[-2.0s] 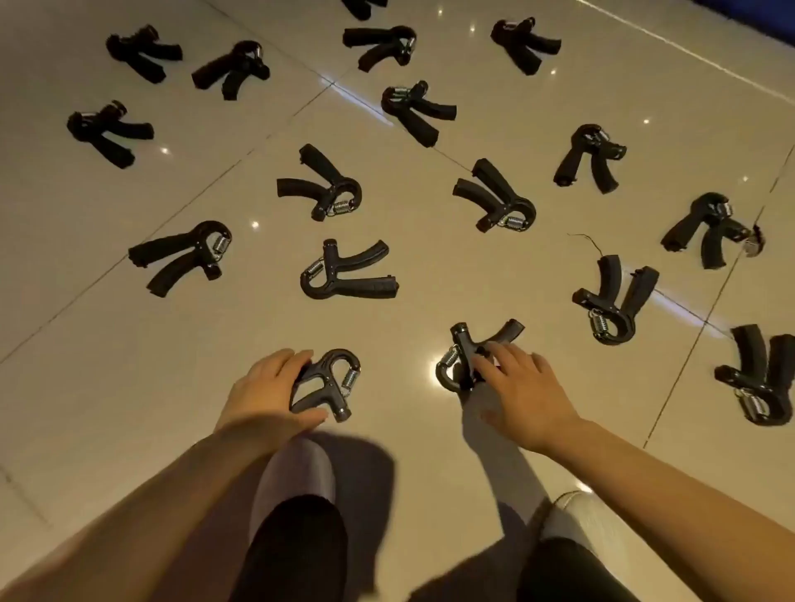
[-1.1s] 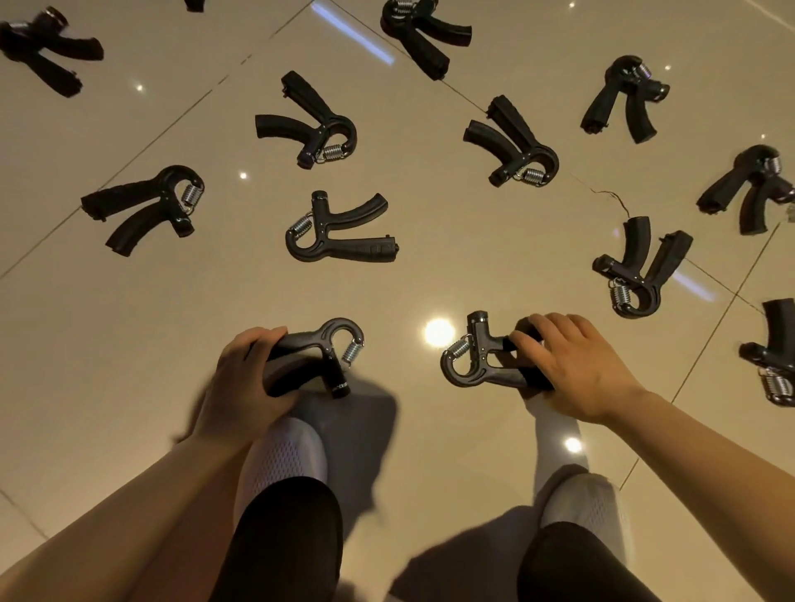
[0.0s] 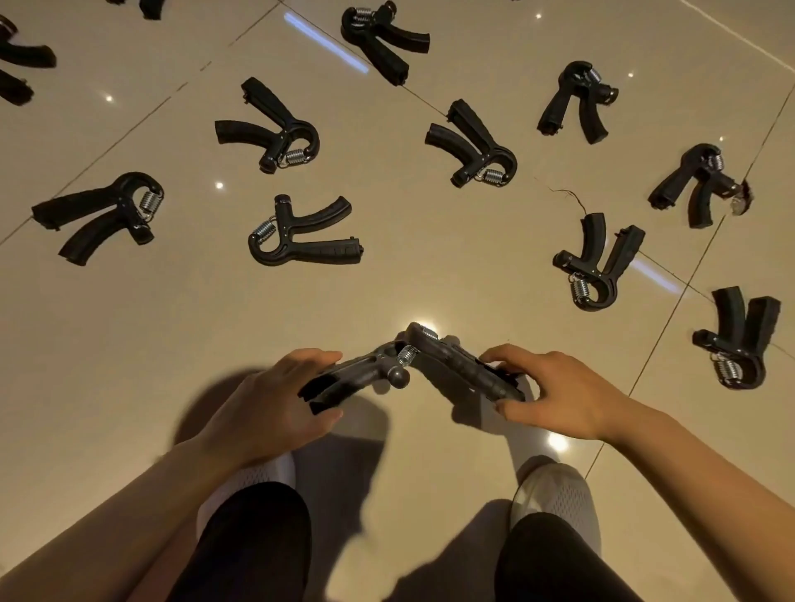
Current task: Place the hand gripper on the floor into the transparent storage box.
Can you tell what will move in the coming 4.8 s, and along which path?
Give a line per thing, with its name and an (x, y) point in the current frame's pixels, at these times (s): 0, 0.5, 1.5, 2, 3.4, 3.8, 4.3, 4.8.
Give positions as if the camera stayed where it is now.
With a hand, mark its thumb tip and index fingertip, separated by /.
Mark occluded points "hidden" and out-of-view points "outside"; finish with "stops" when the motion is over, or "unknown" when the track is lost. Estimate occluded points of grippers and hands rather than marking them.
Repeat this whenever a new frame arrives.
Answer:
black hand gripper: (363, 370) (351, 339) (358, 350) (371, 340) hidden hidden hidden outside
black hand gripper: (460, 362) (479, 327) (481, 358) (481, 356) hidden hidden outside outside
left hand: (338, 411)/(343, 355) (331, 403)/(316, 336) (326, 407)/(324, 338) (345, 401)/(335, 319) unknown
right hand: (497, 405)/(476, 363) (522, 345)/(517, 328) (511, 412)/(508, 335) (498, 417)/(526, 338) unknown

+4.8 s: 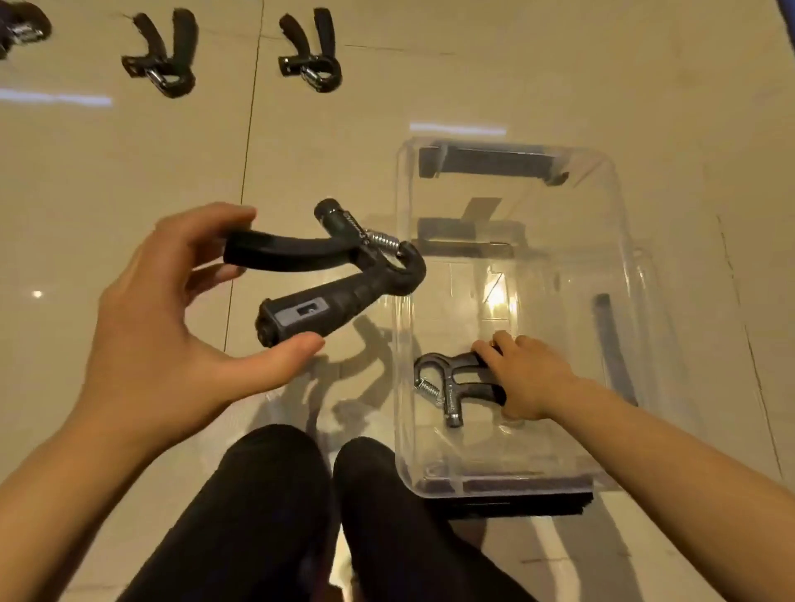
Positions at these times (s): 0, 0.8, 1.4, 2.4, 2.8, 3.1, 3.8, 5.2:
black hand gripper: (338, 273) (256, 294) hidden (463, 321) (468, 316) (468, 315) (458, 324) (462, 328)
black hand gripper: (457, 384) (468, 383) stops
left hand: (316, 349)/(263, 211) (316, 350)/(219, 208) (364, 286)/(289, 153) (450, 388)/(437, 253) (450, 391)/(439, 259) (441, 388)/(439, 258) stops
right hand: (489, 398)/(471, 339) (495, 387)/(486, 337) (430, 280)/(430, 239) (503, 353)/(479, 330) (505, 343)/(487, 326) (507, 356)/(487, 332) (463, 337)/(470, 287) (520, 387)/(488, 343)

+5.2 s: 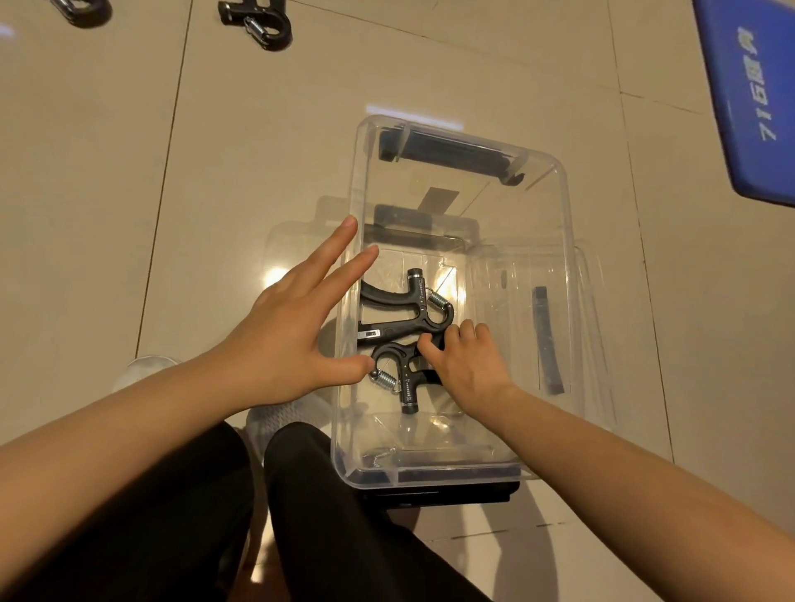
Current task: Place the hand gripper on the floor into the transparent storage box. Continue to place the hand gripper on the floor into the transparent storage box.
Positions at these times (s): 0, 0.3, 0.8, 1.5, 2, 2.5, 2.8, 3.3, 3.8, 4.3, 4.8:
left hand: (375, 368)/(382, 242) (375, 373)/(380, 245) (384, 383)/(387, 251) (201, 436)/(285, 278) unknown
right hand: (460, 372)/(432, 329) (447, 364)/(428, 333) (372, 333)/(379, 289) (414, 390)/(403, 326) unknown

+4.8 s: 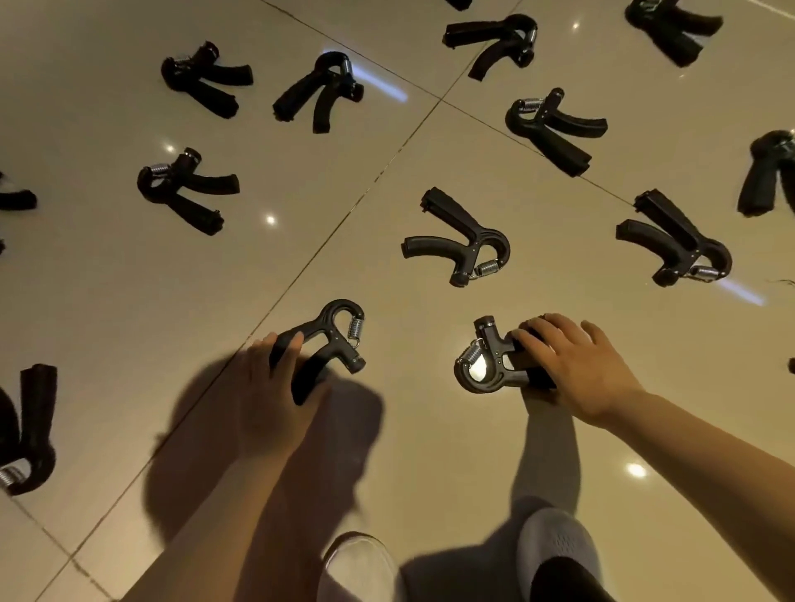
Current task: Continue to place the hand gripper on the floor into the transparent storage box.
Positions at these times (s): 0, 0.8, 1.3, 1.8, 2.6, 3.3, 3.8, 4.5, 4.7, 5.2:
black hand gripper: (323, 345) (409, 439) outside hidden hidden outside outside outside outside outside
black hand gripper: (499, 360) (553, 399) outside hidden hidden outside outside outside outside outside
left hand: (326, 378)/(300, 342) (389, 500)/(387, 439) unknown
right hand: (551, 397)/(519, 335) (583, 464)/(592, 393) outside unknown

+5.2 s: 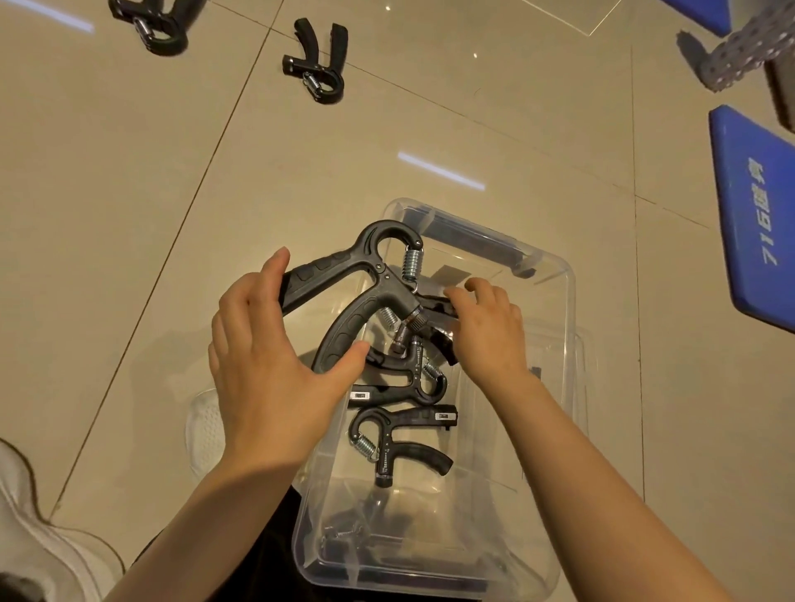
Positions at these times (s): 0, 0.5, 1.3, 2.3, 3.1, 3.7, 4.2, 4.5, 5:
black hand gripper: (404, 377) (404, 377) (391, 378) (388, 375) (405, 378) stops
black hand gripper: (360, 288) (361, 289) (362, 288) (363, 290) (358, 292) (473, 287) (410, 396) (402, 410) (394, 446)
left hand: (369, 338)/(286, 248) (369, 338)/(287, 250) (367, 341)/(292, 251) (366, 341)/(297, 254) (366, 342)/(302, 261) (409, 372)/(373, 287) (370, 362)/(348, 291) (364, 362)/(350, 295) (365, 358)/(352, 297)
right hand: (456, 319)/(449, 289) (411, 332)/(431, 295) (398, 335)/(432, 301) (366, 370)/(396, 330) (422, 312)/(410, 307) (531, 293)/(579, 245) (416, 437)/(395, 431) (430, 444)/(420, 367) (428, 458)/(412, 401)

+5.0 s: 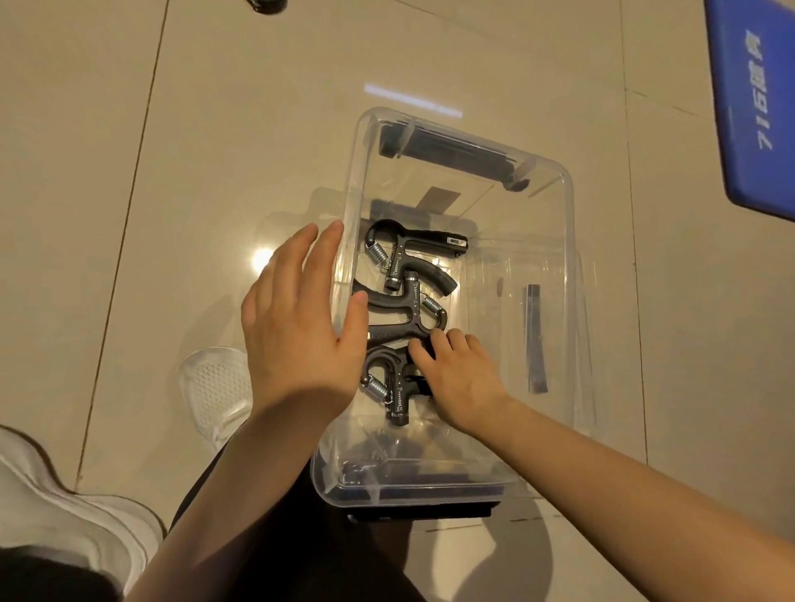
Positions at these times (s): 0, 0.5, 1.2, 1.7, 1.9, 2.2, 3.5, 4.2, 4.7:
left hand: (357, 285)/(332, 223) (355, 287)/(331, 225) (363, 295)/(345, 225) (408, 334)/(415, 280) (409, 347)/(422, 296) (409, 354)/(423, 302) unknown
right hand: (436, 383)/(413, 332) (432, 382)/(408, 336) (473, 400)/(474, 357) (479, 438)/(477, 410) (482, 438)/(483, 420) (490, 438)/(493, 426) unknown

